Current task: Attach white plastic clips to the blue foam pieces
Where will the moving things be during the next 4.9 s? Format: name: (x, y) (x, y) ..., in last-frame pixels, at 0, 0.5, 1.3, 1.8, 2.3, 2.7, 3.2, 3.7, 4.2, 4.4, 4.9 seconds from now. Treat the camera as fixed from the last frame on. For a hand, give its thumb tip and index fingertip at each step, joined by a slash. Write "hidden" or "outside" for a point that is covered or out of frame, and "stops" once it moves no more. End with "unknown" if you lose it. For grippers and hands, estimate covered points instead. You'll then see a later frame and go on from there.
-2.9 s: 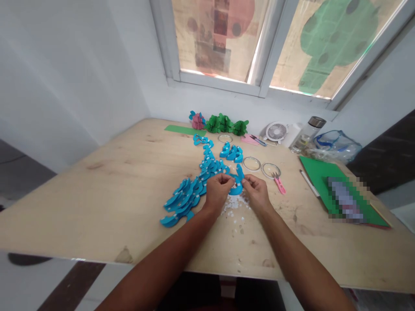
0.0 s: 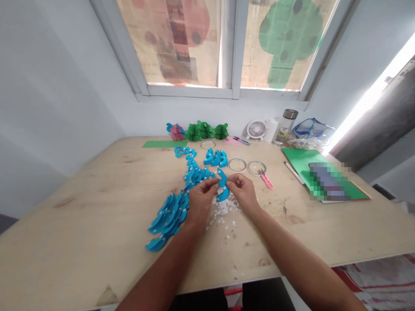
left hand: (221, 185)/(220, 179) (221, 185)/(220, 180) (222, 186)/(220, 180) (223, 186)/(221, 181) (223, 186)/(221, 182) (225, 188)/(225, 184) (224, 185)/(222, 181) (221, 183)/(218, 183) (217, 181)/(217, 184) (214, 180)/(217, 186) (211, 179)/(213, 180)

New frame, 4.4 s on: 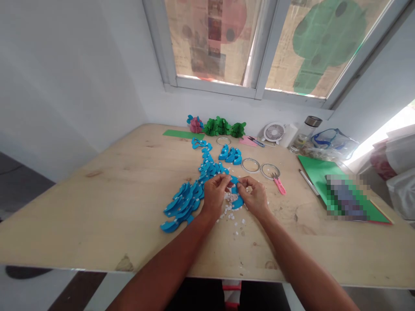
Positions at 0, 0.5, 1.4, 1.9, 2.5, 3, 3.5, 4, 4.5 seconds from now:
chain of curved blue foam pieces: (236, 190) (237, 190) (238, 191) (237, 191) (237, 191) (239, 189) (246, 186) (244, 187) (236, 179)
left hand: (231, 176)/(233, 182) (228, 175)/(229, 176) (234, 181)/(235, 182) (232, 180)/(233, 182) (233, 180)/(234, 182) (228, 179)/(230, 179) (228, 184)/(231, 187) (241, 185)/(242, 191) (235, 178)/(234, 182)
right hand: (239, 186)/(237, 186) (240, 185)/(238, 187) (240, 188)/(239, 187) (240, 188)/(238, 188) (240, 188)/(239, 188) (241, 184)/(240, 184) (248, 178)/(247, 179) (245, 179)/(245, 179) (239, 183)/(238, 180)

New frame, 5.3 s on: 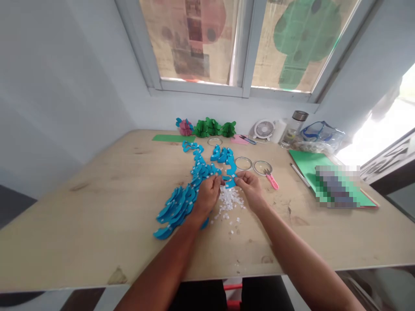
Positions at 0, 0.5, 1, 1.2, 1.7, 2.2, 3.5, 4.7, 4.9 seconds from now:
left hand: (222, 176)/(224, 188) (224, 179)/(223, 175) (223, 181)/(222, 177) (222, 178)/(221, 173) (228, 182)/(230, 181) (226, 181)/(228, 185) (222, 182)/(224, 184) (229, 185)/(228, 186) (229, 185)/(228, 186)
right hand: (234, 178)/(236, 179) (228, 183)/(230, 183) (227, 184)/(229, 185) (228, 183)/(230, 184) (229, 183)/(231, 185) (229, 184)/(230, 186) (231, 180)/(232, 181) (234, 178)/(233, 180) (239, 174)/(234, 178)

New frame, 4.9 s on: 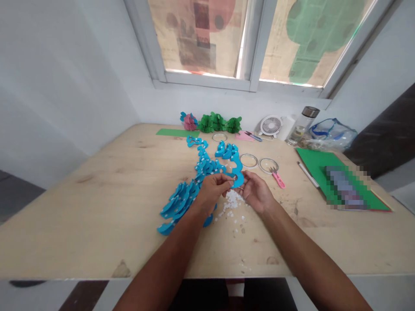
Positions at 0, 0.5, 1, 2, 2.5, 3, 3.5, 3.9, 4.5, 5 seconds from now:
left hand: (236, 183)/(234, 184) (233, 178)/(233, 177) (232, 178)/(232, 174) (230, 179)/(234, 180) (229, 178)/(232, 179) (231, 178)/(233, 177) (230, 179)/(232, 180) (230, 178)/(232, 178) (230, 179)/(231, 181) (230, 178)/(232, 178)
right hand: (245, 172)/(240, 175) (237, 177)/(238, 180) (236, 177)/(238, 183) (236, 178)/(238, 185) (236, 178)/(239, 185) stops

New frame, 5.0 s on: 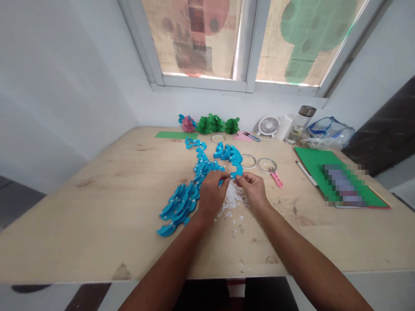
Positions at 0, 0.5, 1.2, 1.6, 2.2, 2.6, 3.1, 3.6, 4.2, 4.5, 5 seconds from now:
chain of curved blue foam pieces: (238, 166) (238, 166) (237, 166) (242, 165) (235, 169) (233, 171) (228, 175) (226, 179) (228, 175) (234, 171) (236, 171)
left hand: (228, 179)/(230, 179) (228, 179)/(230, 178) (229, 179)/(230, 183) (231, 186)/(233, 188) (229, 177)/(229, 178) (227, 178)/(228, 182) (224, 174)/(224, 173) (223, 174)/(221, 176) (226, 175)/(227, 176) (212, 172)/(214, 169) (199, 179)/(197, 178)
right hand: (236, 176)/(237, 184) (235, 177)/(236, 184) (235, 177)/(236, 184) (240, 174)/(239, 180) (234, 179)/(234, 183) (233, 180)/(232, 186) (230, 183)/(232, 191) (231, 183)/(230, 189) (230, 183)/(230, 186) (237, 178)/(236, 179) (239, 178)/(236, 179)

